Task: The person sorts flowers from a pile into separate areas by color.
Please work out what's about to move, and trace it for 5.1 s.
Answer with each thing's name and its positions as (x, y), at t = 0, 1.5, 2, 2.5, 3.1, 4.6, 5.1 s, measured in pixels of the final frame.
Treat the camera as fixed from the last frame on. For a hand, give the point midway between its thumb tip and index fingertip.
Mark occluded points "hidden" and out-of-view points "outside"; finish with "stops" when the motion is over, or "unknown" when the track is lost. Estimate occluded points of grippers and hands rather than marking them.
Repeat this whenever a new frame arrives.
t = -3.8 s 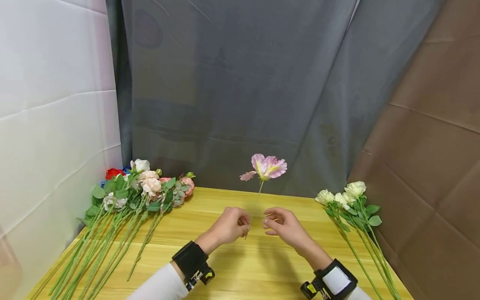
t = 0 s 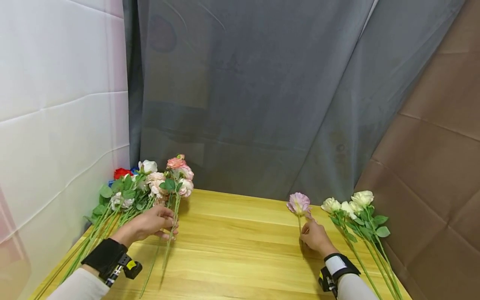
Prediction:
short light pink peony stem: (179, 195) (208, 181) (224, 182) (241, 184) (250, 185) (310, 196) (305, 209)
coral pink peony stem: (169, 197) (175, 206) (175, 206) (175, 206) (175, 206) (175, 206) (174, 211)
left hand: (181, 223) (211, 216) (225, 218) (242, 220) (249, 222) (169, 242) (170, 240)
right hand: (308, 236) (288, 222) (252, 231) (241, 236) (253, 237) (313, 236) (316, 243)

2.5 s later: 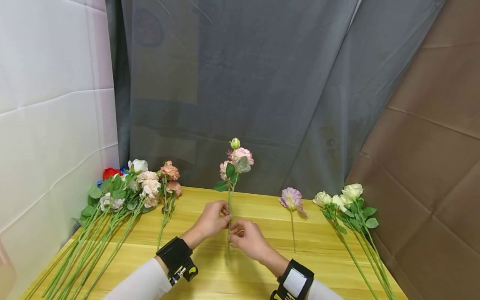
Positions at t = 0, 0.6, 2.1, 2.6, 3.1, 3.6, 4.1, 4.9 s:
short light pink peony stem: (233, 181) (242, 182) (301, 192) (296, 204) (293, 208) (294, 209) (294, 210) (301, 216)
coral pink peony stem: (167, 206) (167, 206) (167, 206) (165, 210) (171, 210) (173, 216) (182, 203) (203, 191)
left hand: (235, 217) (242, 218) (161, 242) (163, 239) (162, 245) (170, 246) (178, 238) (206, 227)
right hand: (234, 233) (246, 234) (305, 230) (308, 237) (304, 241) (304, 242) (305, 232) (263, 232)

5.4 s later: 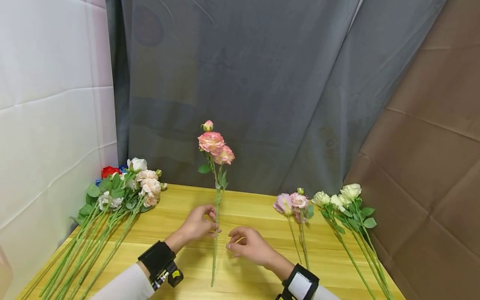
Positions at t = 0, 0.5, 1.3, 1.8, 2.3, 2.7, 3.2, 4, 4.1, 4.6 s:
coral pink peony stem: (219, 185) (230, 182) (240, 184) (259, 182) (274, 182) (286, 189) (290, 203) (285, 214) stops
left hand: (223, 222) (234, 220) (236, 221) (209, 223) (177, 216) (144, 218) (129, 230) (125, 235) (125, 235) (136, 230)
right hand: (234, 240) (232, 241) (243, 234) (260, 231) (276, 233) (288, 238) (295, 246) (294, 251) (294, 251) (298, 243)

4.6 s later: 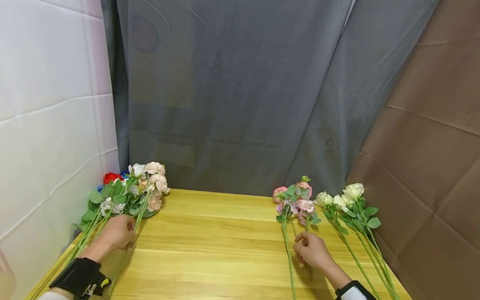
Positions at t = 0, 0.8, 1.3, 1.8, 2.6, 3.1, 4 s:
pale peach peony stem: (144, 205) (175, 196) (198, 191) (217, 190) (236, 189) (238, 189) (249, 189)
left hand: (137, 235) (172, 223) (198, 218) (218, 219) (237, 218) (241, 219) (239, 226)
right hand: (300, 244) (282, 234) (260, 236) (244, 239) (230, 243) (230, 243) (247, 242)

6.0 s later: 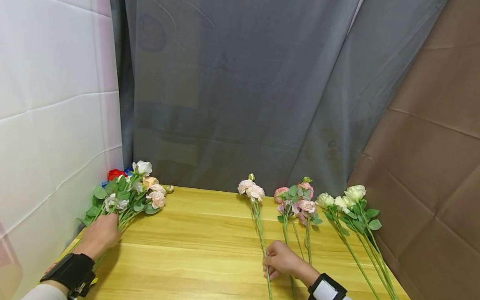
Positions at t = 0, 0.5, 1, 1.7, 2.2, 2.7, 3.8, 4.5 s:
pale peach peony stem: (258, 221) (258, 229) stops
leafy pale peach peony stem: (138, 212) (138, 212) (143, 206) (150, 197) (177, 192) (205, 191) (225, 192) (253, 200)
right hand: (271, 263) (271, 265) (270, 264) (273, 249) (256, 232) (228, 231) (224, 237) (255, 243)

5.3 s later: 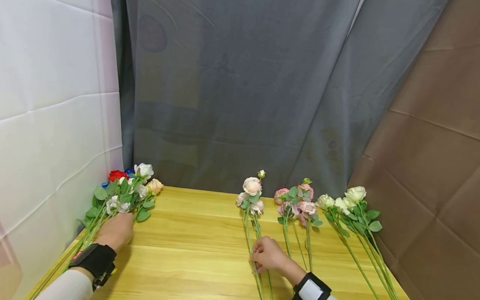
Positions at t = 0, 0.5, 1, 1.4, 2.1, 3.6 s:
apricot yellow rose: (139, 211) (140, 210) (155, 204) (166, 199) (202, 192) (231, 208)
right hand: (256, 257) (255, 257) (257, 248) (255, 243) (223, 240) (240, 246)

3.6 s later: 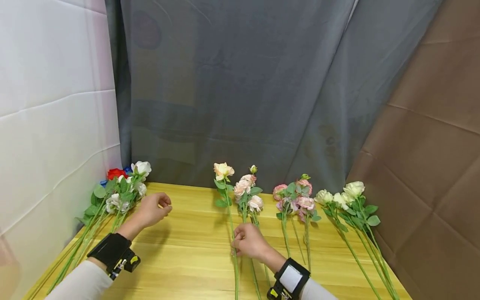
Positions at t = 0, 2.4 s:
apricot yellow rose: (229, 205) (239, 222)
white rose: (131, 190) (128, 178)
left hand: (176, 208) (118, 211)
right hand: (238, 242) (251, 234)

